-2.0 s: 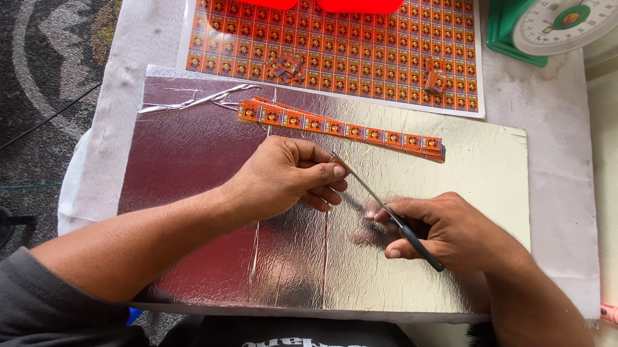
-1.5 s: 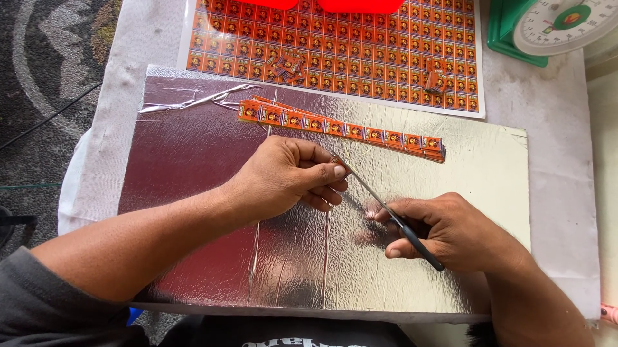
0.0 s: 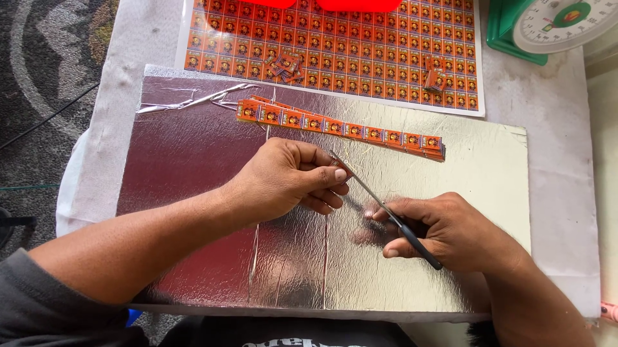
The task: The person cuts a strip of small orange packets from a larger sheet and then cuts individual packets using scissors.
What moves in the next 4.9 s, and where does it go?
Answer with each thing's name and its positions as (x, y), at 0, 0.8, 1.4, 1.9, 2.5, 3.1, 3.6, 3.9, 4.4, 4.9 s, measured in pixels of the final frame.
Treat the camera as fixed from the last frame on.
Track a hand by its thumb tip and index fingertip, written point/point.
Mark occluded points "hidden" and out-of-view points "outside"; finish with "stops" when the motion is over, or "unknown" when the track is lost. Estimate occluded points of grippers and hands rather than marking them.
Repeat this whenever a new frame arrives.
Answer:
black-handled scissors: (390, 213) (400, 193) (399, 189) (400, 190) (397, 201) stops
small stack of cut orange packets: (343, 171) (337, 165) (337, 161) (336, 157) (332, 152) (338, 172) (346, 157) (356, 135) stops
left hand: (343, 174)/(347, 178) (328, 139)/(340, 171) (332, 147)/(343, 168) (336, 159)/(341, 165) (333, 165)/(332, 115) (334, 187)/(349, 130) (333, 182)/(347, 121) (312, 148)/(320, 111) (239, 74)/(252, 60) (284, 69)/(289, 44)
right hand: (384, 255)/(371, 215) (393, 231)/(387, 197) (391, 225)/(390, 189) (394, 225)/(431, 209) (415, 217)/(414, 206) (342, 170)/(342, 165) (351, 155)/(349, 151) (364, 133)/(363, 133) stops

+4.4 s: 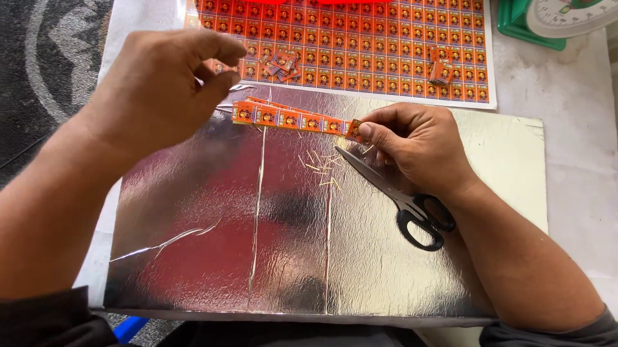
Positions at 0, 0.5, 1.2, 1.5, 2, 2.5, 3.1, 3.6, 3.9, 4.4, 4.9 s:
small stack of cut orange packets: (355, 130) (354, 134) (354, 135) (353, 138) (354, 138) (352, 137) (352, 136) (357, 134) (348, 138) (348, 140) (343, 137)
bunch of loose orange packets: (279, 66) (279, 66) (289, 65) (294, 64) (291, 58) (285, 59) (305, 79) (325, 129) (327, 138) (330, 142) (333, 141)
left hand: (231, 74)/(244, 59) (280, 66)/(285, 40) (270, 69)/(315, 63) (270, 71)/(307, 69) (272, 68)/(288, 69) (264, 59)/(279, 62) (301, 90)/(298, 78) (332, 141)/(323, 131) (335, 153)/(333, 144) (339, 154)/(339, 145) (338, 147)/(353, 132)
right hand: (362, 129)/(360, 128) (361, 132)/(360, 132) (360, 133)/(357, 134) (359, 135)/(356, 134) (358, 136)/(355, 135) (359, 136)/(356, 135) (360, 134)/(358, 134) (366, 140)/(369, 131) (355, 144)/(357, 135) (355, 146)/(354, 135) (352, 141)/(351, 132)

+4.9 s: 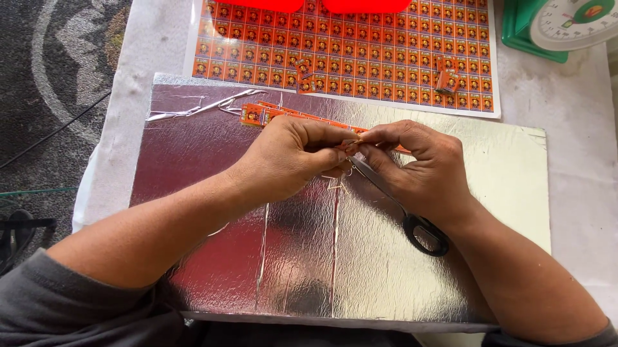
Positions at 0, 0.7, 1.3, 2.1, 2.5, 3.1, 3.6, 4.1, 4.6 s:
left hand: (349, 153)/(364, 139) (351, 159)/(359, 147) (343, 140)/(353, 146) (354, 149)/(353, 159) (345, 149)/(356, 141) (347, 147)/(353, 137) (350, 153)/(353, 139) (347, 155)/(356, 134) (352, 153)/(350, 158)
right hand: (363, 147)/(363, 139) (361, 158)/(362, 148) (364, 151)/(362, 138) (357, 161)/(357, 152) (357, 156)/(358, 147) (366, 148)/(366, 132) (366, 146)/(367, 135) (364, 147)/(366, 135) (358, 153)/(357, 140)

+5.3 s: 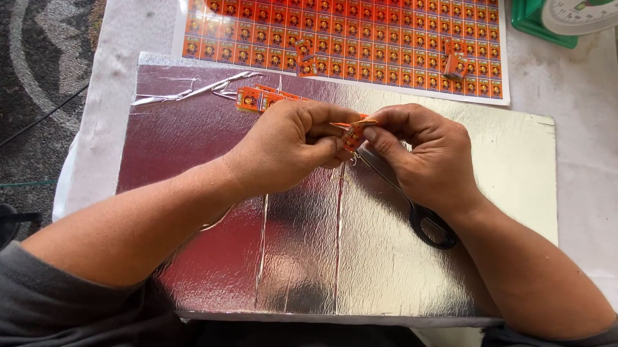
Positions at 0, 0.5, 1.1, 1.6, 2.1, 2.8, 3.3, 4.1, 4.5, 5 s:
small stack of cut orange packets: (359, 127) (354, 141) (388, 108) (387, 117) (385, 120) (380, 120) stops
bunch of loose orange packets: (305, 58) (305, 58) (305, 58) (305, 58) (310, 50) (310, 45) (309, 47) (313, 40) (322, 47) (335, 58)
left hand: (346, 147)/(368, 126) (349, 153)/(361, 102) (279, 53)/(304, 41) (314, 55)/(317, 26) (292, 48)/(321, 25) (288, 45)/(315, 43) (286, 51)/(303, 54) (290, 57)/(313, 47) (289, 53)/(300, 57) (291, 52)/(304, 58)
right hand: (368, 133)/(372, 122) (361, 148)/(356, 127) (385, 111)/(392, 104) (384, 119)/(387, 112) (381, 123)/(382, 118) (378, 124)/(380, 119) stops

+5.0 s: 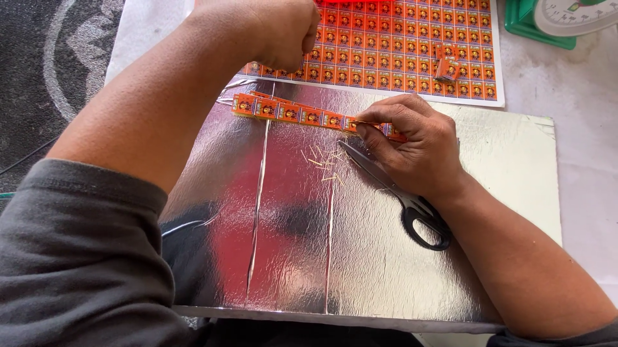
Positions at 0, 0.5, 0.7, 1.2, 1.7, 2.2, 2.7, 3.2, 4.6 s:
small stack of cut orange packets: (362, 122) (366, 119) (366, 119) (358, 125) (367, 103) (373, 102) (399, 94) (393, 97) (363, 129)
bunch of loose orange packets: (319, 63) (330, 73) (337, 118) (342, 112) (340, 99) (362, 101) hidden hidden hidden
long strips of orange packets: (334, 120) (334, 120) (334, 120) (334, 120) (335, 117) (352, 123) (348, 122) (345, 121) (346, 113)
left hand: (284, 60)/(296, 66) (319, 74)/(334, 78) (329, 115)/(356, 102) (351, 122)/(350, 107) (349, 92)/(354, 84) (363, 111)/(374, 101) (343, 115)/(346, 114) (343, 115)/(349, 107) (361, 147)/(375, 135)
right hand: (359, 125)/(360, 119) (361, 120)/(363, 114) (362, 124)/(366, 115) (355, 131)/(358, 125) (373, 114)/(381, 101) (374, 111)/(380, 95) (405, 96)/(402, 89) (401, 102)/(395, 91) (363, 150)/(373, 94)

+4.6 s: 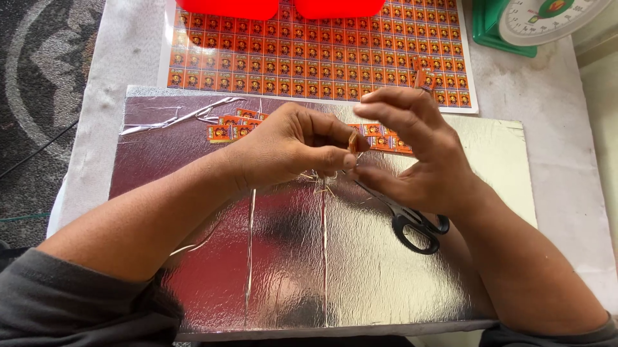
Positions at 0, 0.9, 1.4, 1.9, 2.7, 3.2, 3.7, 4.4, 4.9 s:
small stack of cut orange packets: (352, 145) (353, 151) (353, 154) (357, 145) (352, 136) (355, 126) (354, 128) (353, 123) (353, 122)
left hand: (352, 162)/(364, 149) (351, 172)/(338, 180) (349, 175)/(365, 174) (350, 155)/(341, 162) (348, 149)/(318, 170) (355, 137)/(359, 130) (358, 145)/(357, 133) (350, 134)/(352, 120) (350, 132)/(356, 119)
right hand: (354, 164)/(361, 112) (346, 164)/(353, 134) (362, 154)/(360, 143) (353, 152)/(360, 142) (364, 139)/(360, 132) (367, 131)/(366, 124) (364, 135)/(363, 124) (361, 138)/(365, 117) (364, 134)/(365, 119)

